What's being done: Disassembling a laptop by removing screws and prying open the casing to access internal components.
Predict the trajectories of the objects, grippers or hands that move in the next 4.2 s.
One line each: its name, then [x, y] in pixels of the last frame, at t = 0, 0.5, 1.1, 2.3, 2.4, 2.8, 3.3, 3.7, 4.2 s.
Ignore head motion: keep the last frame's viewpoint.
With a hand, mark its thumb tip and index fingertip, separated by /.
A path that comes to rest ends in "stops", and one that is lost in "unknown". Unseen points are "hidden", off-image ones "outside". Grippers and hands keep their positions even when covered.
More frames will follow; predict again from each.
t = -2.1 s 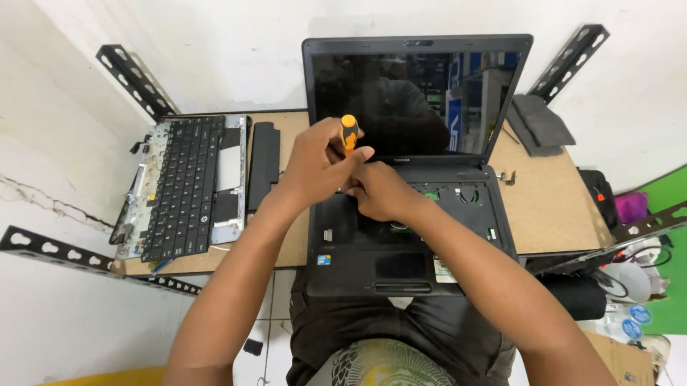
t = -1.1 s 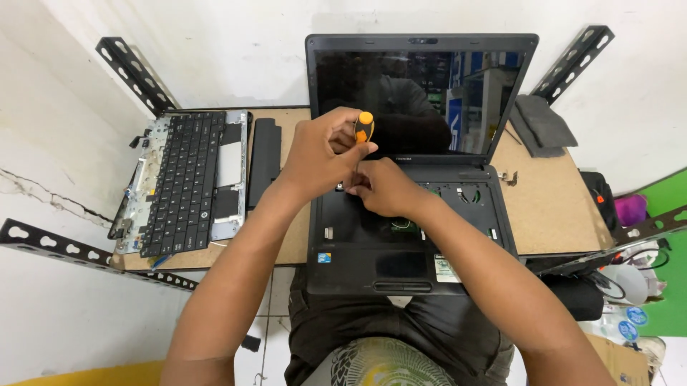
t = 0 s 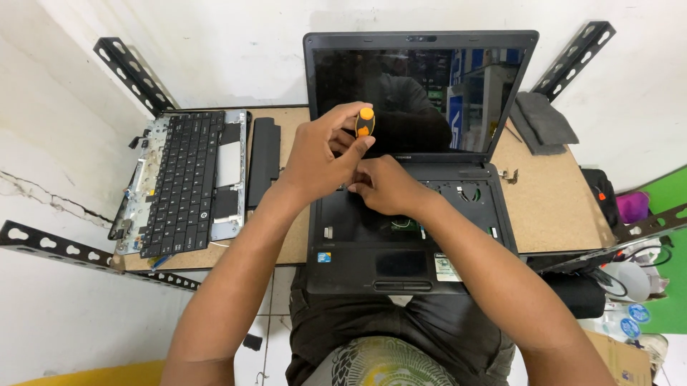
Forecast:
left hand: [369, 138]/[370, 106] [364, 138]/[370, 102] [360, 134]/[374, 96] [376, 139]/[360, 114] [383, 139]/[363, 121] [382, 145]/[372, 119] [376, 138]/[378, 113] [386, 135]/[389, 109] [373, 132]/[387, 109]

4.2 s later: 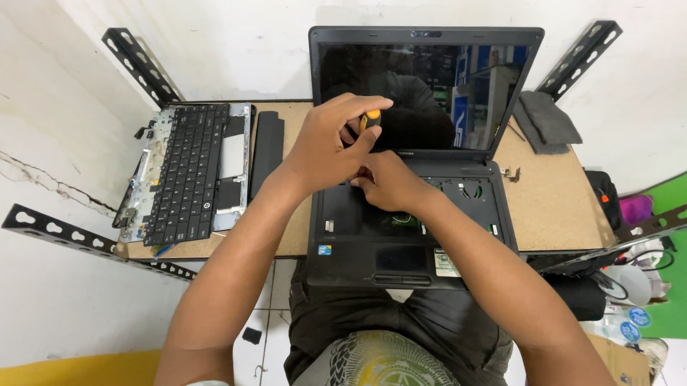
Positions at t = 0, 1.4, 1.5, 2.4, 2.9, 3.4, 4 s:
orange and black screwdriver: [369, 127] [365, 131] [358, 131] stops
left hand: [377, 125]/[390, 102] [372, 128]/[384, 105] [380, 127]/[366, 108] [360, 130]/[376, 99] [381, 124]/[368, 109] [381, 125]/[369, 113] [380, 126]/[369, 116]

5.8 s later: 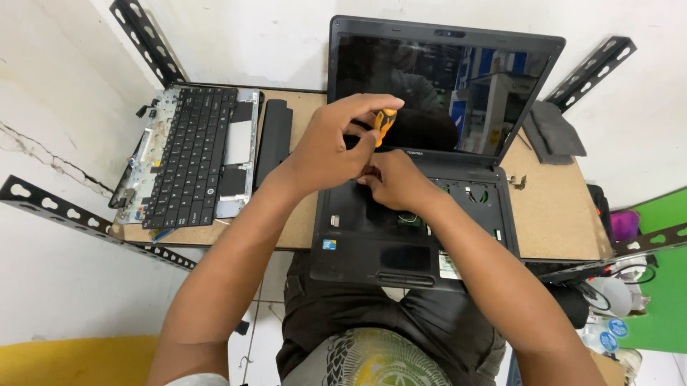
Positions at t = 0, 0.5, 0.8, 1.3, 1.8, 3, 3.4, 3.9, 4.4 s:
orange and black screwdriver: [381, 128] [381, 123] [381, 120] [381, 120] [374, 116] [608, 161] [680, 139] outside hidden
black Toshiba laptop: [425, 175] [425, 175] [425, 175] [425, 175] [425, 175] [425, 173] [440, 143] [467, 123] [478, 127]
left hand: [376, 126]/[399, 100] [382, 126]/[399, 98] [381, 122]/[400, 96] [380, 121]/[399, 94] [378, 128]/[378, 89] [348, 149]/[335, 150] [354, 116]/[336, 114] [351, 87]/[336, 75] [338, 88]/[321, 75]
right hand: [360, 178]/[363, 181] [362, 175]/[361, 179] [360, 175]/[360, 178] [362, 176]/[360, 179] [360, 175]/[361, 177] [518, 171]/[523, 171] [559, 142]/[565, 143] [592, 108]/[590, 110] [563, 98]/[571, 107]

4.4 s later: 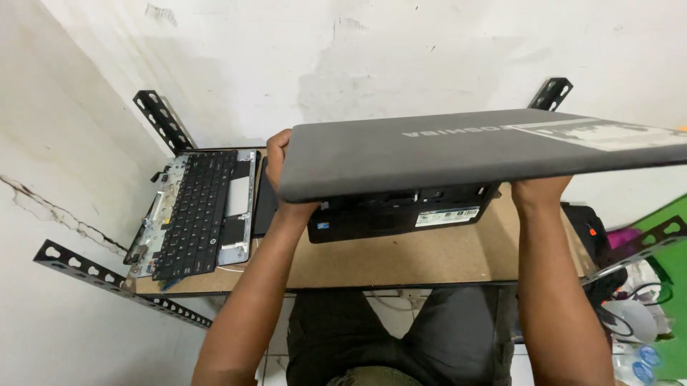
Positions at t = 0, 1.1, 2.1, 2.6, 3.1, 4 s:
orange and black screwdriver: hidden [399, 271] [420, 269] [489, 272] [526, 203] [515, 234]
black Toshiba laptop: [429, 166] [428, 182] [406, 156] [385, 149] [391, 160] [399, 193]
left hand: [312, 146]/[298, 136] [302, 154]/[298, 145] [305, 138]/[311, 135] [313, 136]/[321, 134] [299, 160]/[313, 153] [338, 180]/[316, 176]
right hand: [507, 135]/[514, 142] [362, 211]/[361, 204] [380, 218]/[375, 214] [481, 193]/[469, 203] [506, 162]/[492, 162] [495, 206]/[500, 230]

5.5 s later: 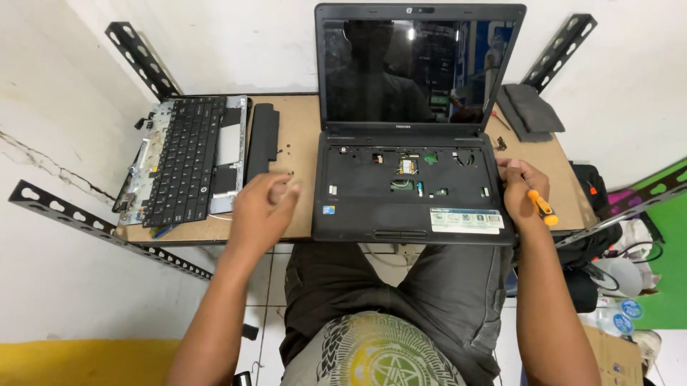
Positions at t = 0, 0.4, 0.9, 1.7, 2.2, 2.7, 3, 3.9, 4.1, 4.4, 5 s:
orange and black screwdriver: [538, 200] [541, 205] [542, 207] [542, 207] [540, 208] [545, 210] [535, 199] [509, 149] [509, 149] [504, 139] [504, 139]
left hand: [300, 190]/[293, 181] [248, 229]/[248, 217] [253, 238]/[248, 231] [280, 189]/[282, 190] [286, 171]/[287, 171] [295, 173]/[294, 169] [375, 228]/[369, 204] [407, 229]/[404, 203] [408, 225]/[401, 209] [411, 188]/[402, 182] [380, 65]/[355, 40]
right hand: [512, 162]/[500, 162] [508, 169]/[497, 165] [512, 166]/[498, 166] [512, 165]/[497, 166] [512, 163]/[498, 164] [516, 163]/[499, 168] [524, 160]/[515, 171] [510, 166]/[518, 176] [511, 169]/[516, 174] [518, 167]/[532, 142] [491, 95]/[495, 97]

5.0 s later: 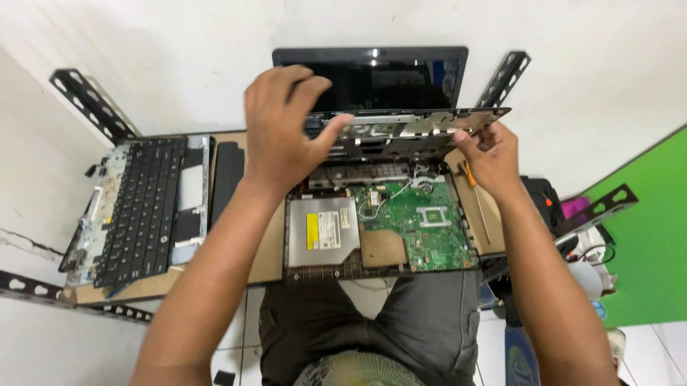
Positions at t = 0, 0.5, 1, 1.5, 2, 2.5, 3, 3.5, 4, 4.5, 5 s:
left hand: [351, 112]/[324, 88] [280, 131]/[284, 130] [290, 147]/[277, 124] [303, 158]/[276, 129] [306, 160]/[279, 132] [307, 156]/[282, 132] [304, 152]/[281, 135] [300, 145]/[283, 122] [307, 151]/[273, 130] [304, 151]/[273, 131] [306, 151]/[279, 130]
right hand: [457, 132]/[461, 133] [464, 113]/[460, 121] [441, 132]/[455, 119] [442, 137]/[456, 117] [444, 141]/[455, 123] [455, 173]/[460, 162] [446, 192]/[452, 177] [458, 188]/[456, 179] [459, 189]/[458, 180] [459, 189]/[457, 181] [460, 193]/[458, 189]

